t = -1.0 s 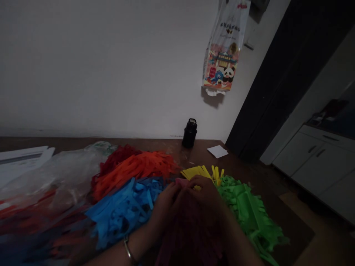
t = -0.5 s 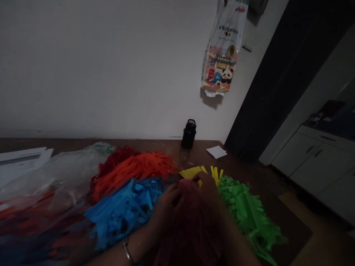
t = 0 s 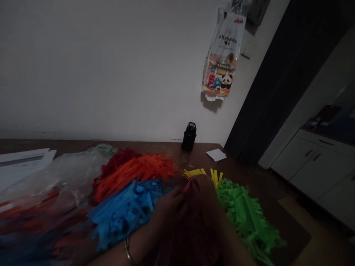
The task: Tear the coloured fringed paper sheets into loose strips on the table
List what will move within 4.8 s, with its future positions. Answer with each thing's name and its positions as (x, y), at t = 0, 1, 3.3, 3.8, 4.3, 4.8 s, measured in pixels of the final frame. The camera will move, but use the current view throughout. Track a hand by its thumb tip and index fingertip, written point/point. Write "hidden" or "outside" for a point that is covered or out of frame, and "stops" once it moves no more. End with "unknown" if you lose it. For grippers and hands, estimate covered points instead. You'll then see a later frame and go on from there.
pink fringed paper sheet: (190, 208) (194, 194) hidden outside outside outside
left hand: (184, 202)/(187, 204) (178, 189)/(180, 194) unknown
right hand: (194, 181)/(188, 183) (211, 163)/(208, 164) outside unknown

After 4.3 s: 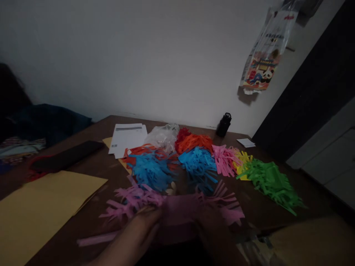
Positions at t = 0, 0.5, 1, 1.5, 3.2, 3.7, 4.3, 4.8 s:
pink fringed paper sheet: (177, 213) (178, 208) (173, 206) (179, 203) stops
right hand: (201, 218)/(193, 224) (199, 199)/(197, 204) (182, 215)/(182, 219) unknown

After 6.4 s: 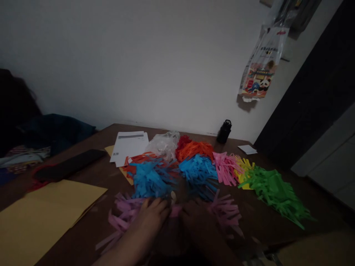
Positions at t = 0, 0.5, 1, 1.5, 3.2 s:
left hand: (168, 216)/(169, 216) (170, 218)/(170, 219) (162, 212)/(165, 214) (166, 215)/(169, 216) (168, 219)/(170, 223)
right hand: (181, 217)/(182, 221) (177, 215)/(177, 220) (194, 210)/(194, 214) (176, 218)/(179, 219) (186, 218)/(183, 222)

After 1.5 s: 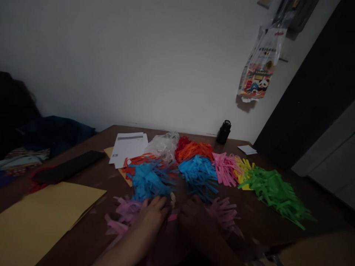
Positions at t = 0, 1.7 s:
right hand: (176, 220)/(179, 221) (185, 220)/(183, 223)

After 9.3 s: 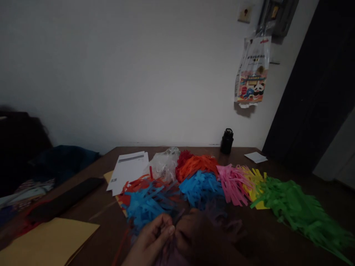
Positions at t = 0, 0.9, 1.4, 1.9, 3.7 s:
left hand: (175, 224)/(170, 234) (172, 225)/(170, 231) (173, 227)/(170, 235) (171, 227)/(172, 235) (168, 231)/(169, 240)
right hand: (179, 236)/(182, 245) (178, 229)/(178, 238) stops

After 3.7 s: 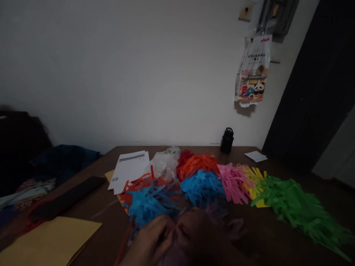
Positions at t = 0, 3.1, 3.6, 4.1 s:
pink fringed paper sheet: (174, 245) (161, 193) stops
pink fringed paper sheet: (215, 225) (178, 260) (184, 263) (183, 260)
left hand: (170, 228)/(171, 237) (134, 255)/(151, 229) outside (161, 252)/(167, 251)

